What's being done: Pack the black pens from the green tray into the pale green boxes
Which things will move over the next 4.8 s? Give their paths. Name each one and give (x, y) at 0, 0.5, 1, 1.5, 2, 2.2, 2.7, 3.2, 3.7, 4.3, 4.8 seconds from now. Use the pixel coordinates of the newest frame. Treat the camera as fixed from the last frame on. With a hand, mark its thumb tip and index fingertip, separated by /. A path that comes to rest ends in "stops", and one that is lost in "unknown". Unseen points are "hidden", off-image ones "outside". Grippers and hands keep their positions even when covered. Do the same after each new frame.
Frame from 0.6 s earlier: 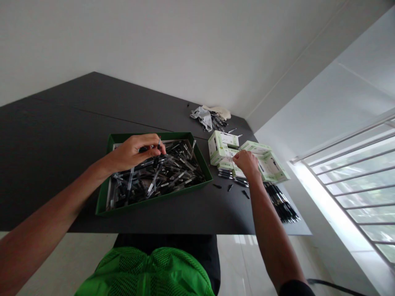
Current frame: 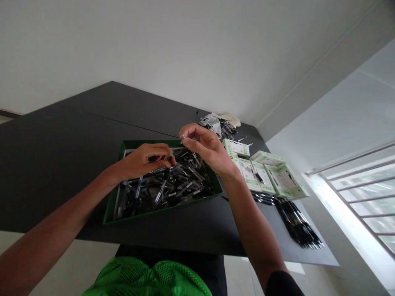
black pen grip with silver tip: (259, 178) (259, 178) (259, 178) (259, 178) (260, 177) (268, 167) (246, 119) (193, 133) (186, 139) (184, 142) (178, 146)
right hand: (181, 140)/(181, 141) (174, 143)/(174, 145) (175, 153)/(170, 146) (264, 157)/(260, 156) (259, 178)/(259, 178) (263, 169)/(263, 168) (239, 115)/(229, 118) (185, 133)/(183, 136) (177, 138)/(178, 141) (174, 144)/(176, 145) (169, 150)/(171, 151)

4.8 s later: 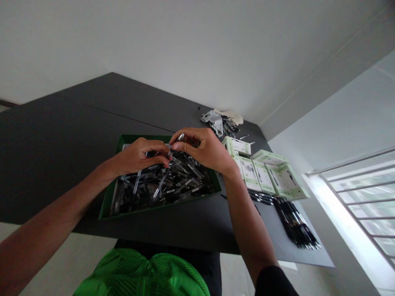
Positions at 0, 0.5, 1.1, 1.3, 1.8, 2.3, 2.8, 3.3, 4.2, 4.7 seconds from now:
clear-barrelled black pen: (169, 156) (168, 155) (168, 155) (168, 155) (168, 155) (167, 154) (165, 153) (165, 144) (158, 151) (254, 188)
black pen grip with silver tip: (178, 141) (175, 142) (181, 149) (180, 147) (180, 148) (179, 148) (172, 142) (166, 135) (142, 140) (250, 169)
left hand: (173, 163)/(168, 164) (172, 164)/(169, 162) (174, 166)/(168, 163) (173, 166)/(168, 163) (173, 165)/(167, 163) (173, 165)/(166, 164) (174, 165)/(165, 163) (171, 152)/(160, 152) (166, 158)/(158, 150) (162, 161)/(178, 136)
right hand: (168, 145)/(170, 146) (163, 147)/(169, 149) (172, 150)/(184, 159) (168, 149)/(186, 159) (169, 150)/(186, 158) (165, 152)/(182, 158) (162, 147)/(183, 161) (162, 143)/(173, 151) (167, 165)/(166, 156) (250, 187)/(250, 183)

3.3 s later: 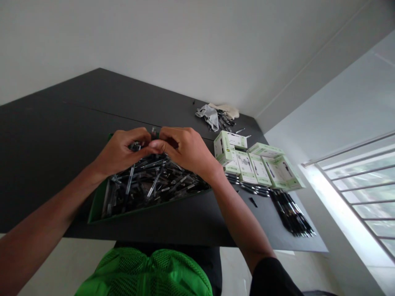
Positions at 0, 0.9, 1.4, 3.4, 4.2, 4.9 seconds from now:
clear-barrelled black pen: (154, 141) (147, 150) (248, 182) (280, 200) (259, 190) hidden
black pen grip with silver tip: (154, 132) (126, 138) (238, 161) hidden (248, 185) hidden
left hand: (161, 150)/(151, 150) (154, 156)/(146, 149) (150, 160)/(167, 132) (132, 140)/(167, 134) (137, 144)/(170, 138) (166, 169)/(171, 167)
right hand: (150, 141)/(163, 149) (158, 163)/(157, 154) (244, 182)/(244, 177) (275, 195)/(271, 192) (253, 187)/(250, 188) (251, 182)/(247, 182)

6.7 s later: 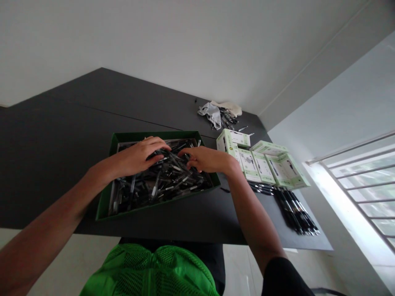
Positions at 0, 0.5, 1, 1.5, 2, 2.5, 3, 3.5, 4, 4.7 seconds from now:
left hand: (166, 155)/(171, 151) (167, 161)/(172, 154) (155, 144)/(160, 138) (146, 147)/(155, 146) (146, 135)/(153, 135) (143, 145)/(156, 145) (154, 150)/(161, 153) (154, 151)/(162, 149) (159, 147)/(162, 141) (160, 148)/(163, 142)
right hand: (190, 164)/(178, 158) (198, 152)/(190, 152) (191, 154)/(184, 154) (172, 151)/(163, 152) (165, 176)/(157, 183) (174, 161)/(164, 161) (183, 166)/(178, 168) (187, 153)/(182, 143) (182, 154)/(178, 149) (180, 157)/(176, 153)

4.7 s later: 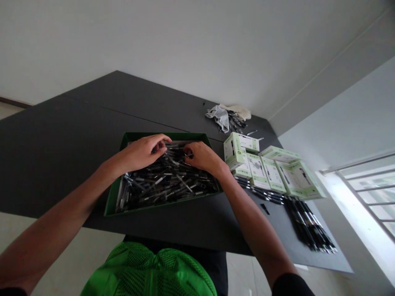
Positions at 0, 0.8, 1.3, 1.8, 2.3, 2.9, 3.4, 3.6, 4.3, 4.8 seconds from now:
bunch of black pen grips: hidden hidden (187, 130) (178, 145) (174, 144) (233, 109) (300, 161) (290, 170) (280, 168) (275, 169)
left hand: (168, 148)/(171, 143) (169, 149)/(171, 144) (169, 143)/(171, 138) (174, 152)/(169, 156) (170, 145)/(166, 147) (165, 134)/(171, 136) stops
right hand: (187, 159)/(183, 154) (192, 155)/(186, 150) (187, 136)/(189, 131) (174, 147)/(177, 146) (174, 149)/(173, 144) (224, 118)/(220, 115) (289, 162)/(294, 165) (282, 172)/(289, 171) (275, 167)/(280, 166) (276, 170)/(274, 165)

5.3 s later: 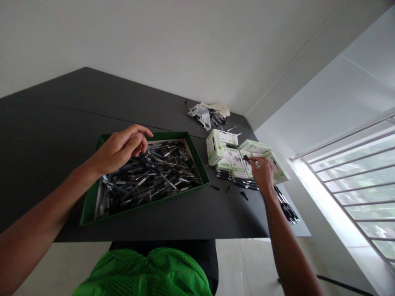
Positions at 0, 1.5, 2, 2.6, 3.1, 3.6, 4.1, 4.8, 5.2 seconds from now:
black pen grip: hidden hidden hidden hidden (238, 142) (251, 165) (248, 164) (246, 163) (243, 162)
left hand: (145, 136)/(152, 138) (148, 149)/(154, 150) (145, 153)/(152, 154) unknown
right hand: (251, 160)/(248, 159) (174, 147)/(168, 146) (169, 153)/(167, 150) (169, 146)/(167, 143) (239, 146)/(239, 143) (251, 168)/(250, 167) (250, 166)/(248, 166) (218, 156)/(212, 154) (183, 157)/(180, 156)

